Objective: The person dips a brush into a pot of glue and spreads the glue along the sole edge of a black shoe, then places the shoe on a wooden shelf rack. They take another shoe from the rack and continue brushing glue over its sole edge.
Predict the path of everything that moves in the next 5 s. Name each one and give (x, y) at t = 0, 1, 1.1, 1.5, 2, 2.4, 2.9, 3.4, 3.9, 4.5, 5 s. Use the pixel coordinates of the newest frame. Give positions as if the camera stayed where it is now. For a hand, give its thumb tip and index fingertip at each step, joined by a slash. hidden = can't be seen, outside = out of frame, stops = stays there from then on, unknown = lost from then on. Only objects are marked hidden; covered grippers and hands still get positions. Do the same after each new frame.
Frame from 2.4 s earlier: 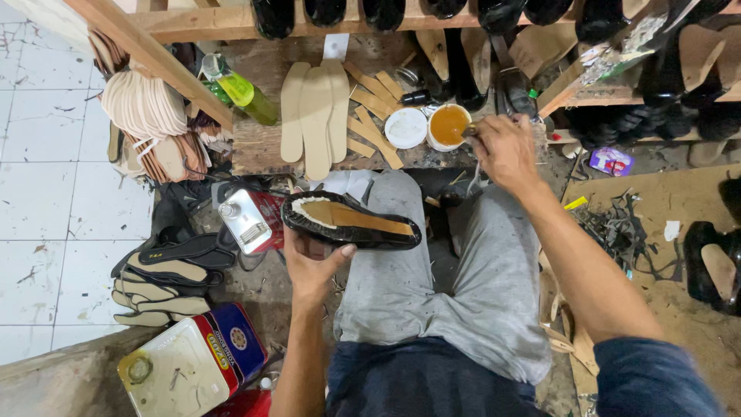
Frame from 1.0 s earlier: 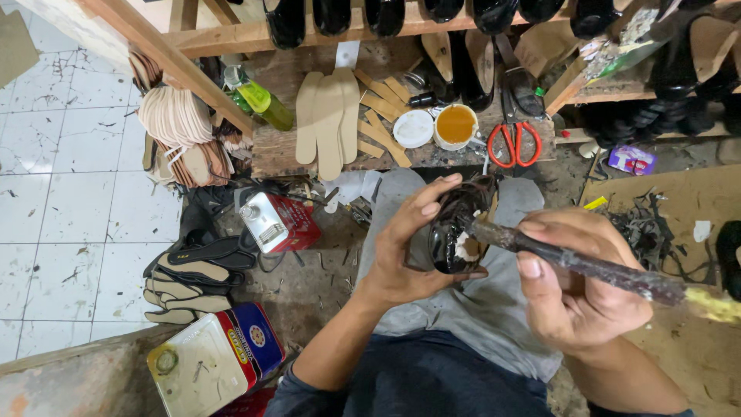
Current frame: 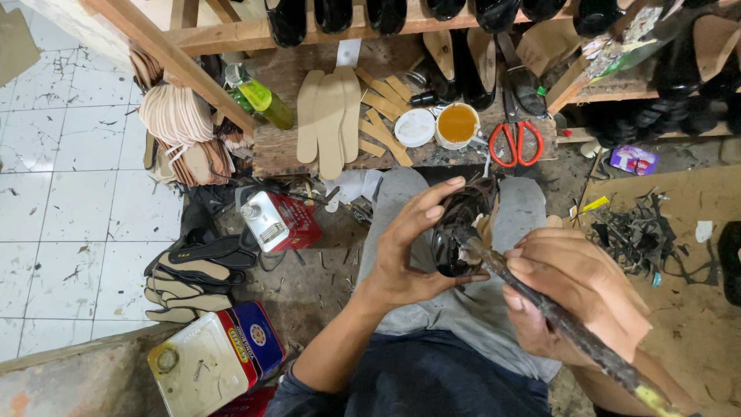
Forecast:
glossy black shoe: (463, 226) (462, 238) (462, 239) (464, 239) (463, 240) (464, 249) (458, 258) (396, 244) (382, 258) (411, 246) (436, 246)
glue brush with yellow-tipped handle: (567, 324) (532, 330) (534, 325) (532, 323) (524, 326) (509, 323) (532, 279) (515, 108) (471, 117) (556, 96) (555, 231)
left hand: (484, 282)/(441, 209) (472, 294)/(440, 194) (473, 293)/(438, 199) (474, 292)/(440, 196) (473, 294)/(442, 190) (470, 298)/(448, 192) (438, 282)/(434, 201) (338, 203)/(396, 182) (322, 222)/(380, 201) (365, 230)/(378, 185) (403, 244)/(405, 179)
right hand: (506, 275)/(524, 258) (483, 294)/(497, 266) (482, 285)/(496, 265) (484, 285)/(497, 262) (485, 286)/(490, 265) (497, 293)/(488, 268) (499, 262)/(494, 229) (499, 123)/(506, 111) (470, 133)/(478, 120) (515, 126)/(518, 119) (479, 205)/(489, 183)

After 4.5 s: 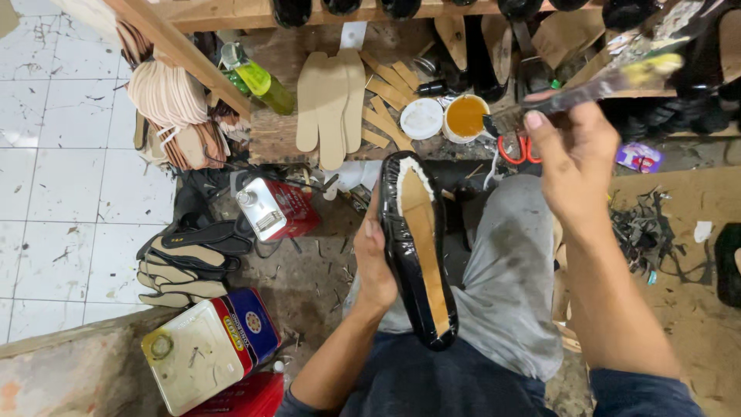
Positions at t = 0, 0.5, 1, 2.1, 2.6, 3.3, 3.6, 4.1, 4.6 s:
glossy black shoe: (417, 249) (445, 254) (449, 265) (450, 268) (453, 272) (444, 273) (443, 270) (415, 261) (398, 256)
glue brush with yellow-tipped handle: (579, 95) (579, 250) (587, 268) (567, 289) (538, 318) (519, 338) (515, 339) (539, 90) (480, 110)
left hand: (370, 232)/(383, 182) (412, 253)/(414, 180) (413, 257)/(424, 182) (415, 252)/(431, 180) (414, 237)/(435, 180) (410, 233)/(434, 175) (407, 222)/(430, 173) (359, 200)/(431, 194) (349, 235)/(414, 218)
right hand: (532, 126)/(535, 118) (496, 216)/(510, 194) (516, 224)/(523, 206) (504, 250)/(514, 219) (502, 275)/(497, 248) (491, 293)/(475, 268) (486, 297)/(471, 274) (510, 108)/(512, 96) (476, 123)/(487, 117)

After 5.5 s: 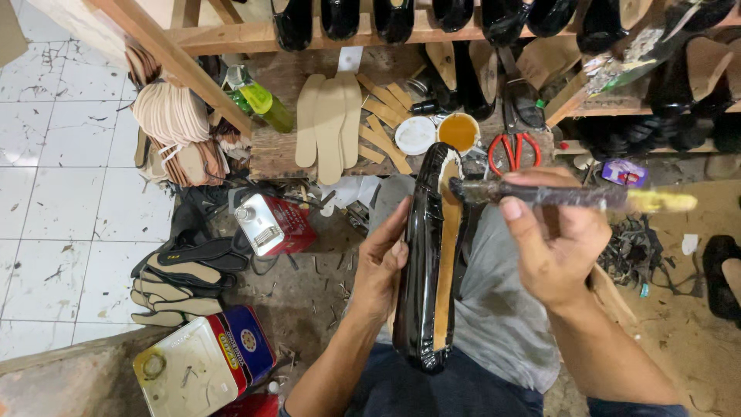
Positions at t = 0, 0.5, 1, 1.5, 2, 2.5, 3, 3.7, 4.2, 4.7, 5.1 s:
glossy black shoe: (431, 257) (434, 261) (434, 259) (440, 265) (445, 266) (443, 254) (440, 245) (435, 234) (435, 228) (442, 246) (401, 243)
glue brush with yellow-tipped handle: (570, 196) (562, 230) (541, 282) (573, 233) (562, 288) (556, 317) (545, 332) (548, 348) (527, 350) (555, 189) (577, 137)
left hand: (404, 249)/(409, 205) (407, 254)/(414, 201) (403, 250)/(411, 199) (408, 255)/(422, 199) (419, 249)/(428, 198) (413, 231)/(422, 189) (403, 229)/(413, 187) (398, 216)/(411, 174) (398, 210)/(408, 169) (410, 225)/(428, 182) (375, 226)/(401, 222)
right hand: (511, 201)/(520, 182) (498, 225)/(503, 205) (484, 246)/(487, 232) (502, 219)/(507, 200) (492, 248)/(504, 236) (492, 291)/(495, 256) (497, 316)/(490, 273) (471, 320)/(474, 290) (479, 319)/(470, 289) (508, 185)/(511, 173) (537, 156)/(536, 142)

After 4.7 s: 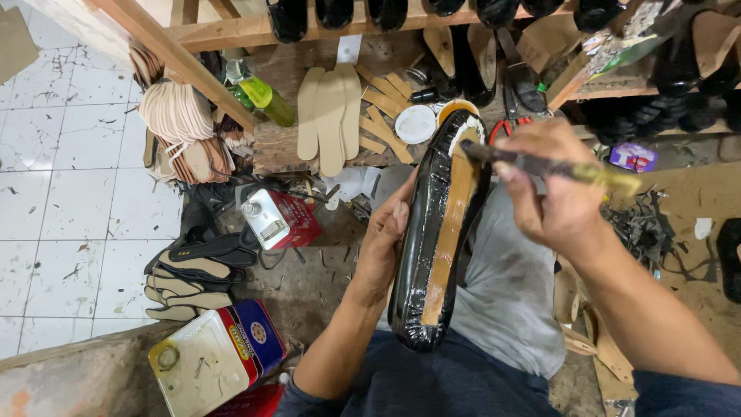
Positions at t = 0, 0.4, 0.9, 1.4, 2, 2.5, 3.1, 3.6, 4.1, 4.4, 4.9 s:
glossy black shoe: (440, 229) (403, 231) (378, 214) (384, 216) (428, 186) (451, 184) (449, 185) (448, 187) (454, 195) (460, 203) (459, 220)
glue brush with yellow-tipped handle: (549, 167) (573, 115) (471, 109) (472, 107) (580, 182) (585, 244) (591, 252) (586, 250) (581, 288) (585, 276) (584, 288)
left hand: (406, 209)/(425, 167) (376, 215)/(402, 210) (306, 260)/(341, 218) (357, 240)/(347, 225) (412, 225)/(398, 200) (433, 233)/(418, 215) (432, 234)/(419, 217) (433, 233)/(418, 210) (433, 229)/(421, 202) (436, 233)/(425, 201) (450, 260)/(425, 194)
right hand: (502, 165)/(504, 153) (533, 136)/(532, 123) (472, 126)/(479, 109) (473, 126)/(479, 114) (513, 195)/(524, 174) (513, 220)/(527, 199) (501, 235)/(514, 214) (503, 235)/(512, 214) (502, 259)/(508, 240) (500, 257)/(508, 237) (495, 258)/(500, 241)

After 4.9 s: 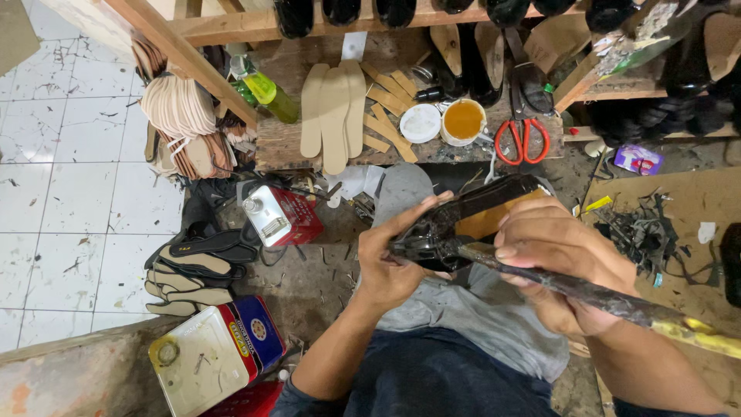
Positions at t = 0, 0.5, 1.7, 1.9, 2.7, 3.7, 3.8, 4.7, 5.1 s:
glossy black shoe: (465, 222) (455, 238) (451, 255) (448, 261) (448, 269) (444, 265) (441, 261) (387, 202) (410, 226)
glue brush with yellow-tipped handle: (596, 297) (599, 275) (545, 278) (530, 287) (519, 282) (516, 292) (516, 306) (534, 223) (481, 259)
left hand: (455, 263)/(432, 196) (455, 277)/(439, 204) (410, 218)/(419, 182) (405, 215)/(420, 190) (402, 194)/(425, 175) (394, 185)/(420, 186) (391, 183)/(417, 181) (327, 167)/(354, 154) (358, 170)/(385, 161)
right hand: (504, 263)/(511, 246) (514, 240)/(518, 227) (477, 225)/(490, 211) (481, 244)/(484, 217) (480, 243)/(475, 216) (481, 262)/(476, 234) (482, 273)/(472, 243) (482, 233)/(477, 218) (457, 243)/(448, 224)

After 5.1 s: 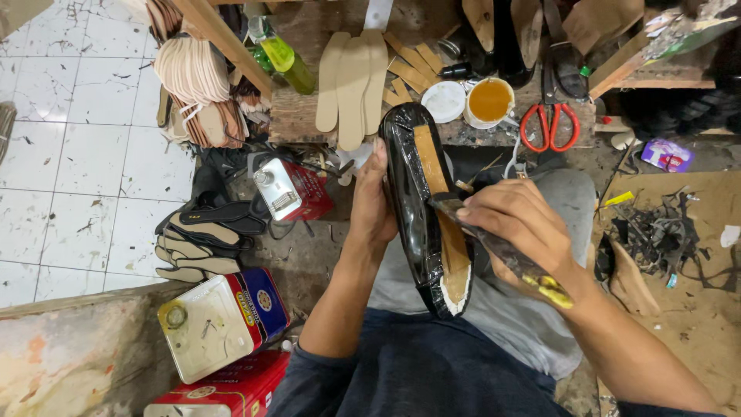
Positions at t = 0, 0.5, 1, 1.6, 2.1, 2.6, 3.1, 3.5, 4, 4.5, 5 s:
glossy black shoe: (426, 210) (430, 212) (425, 208) (402, 204) (406, 207) (397, 199) (209, 23) outside outside outside outside
glue brush with yellow-tipped handle: (501, 249) (508, 293) (505, 280) (494, 173) (426, 214) (545, 168) (610, 179) (593, 173) stops
left hand: (376, 148)/(405, 140) (381, 144)/(412, 139) (373, 142)/(403, 135) (373, 246)/(358, 199) (382, 246)/(369, 206) (368, 241)/(358, 217) (225, 84)/(194, 73) outside outside outside outside
right hand: (477, 231)/(470, 210) (483, 271)/(470, 240) (494, 263)/(479, 239) (476, 179)/(478, 170) (426, 210)/(429, 199) (510, 169)/(512, 154) (577, 186)/(631, 163) (565, 183)/(613, 155) (561, 181)/(605, 153) stops

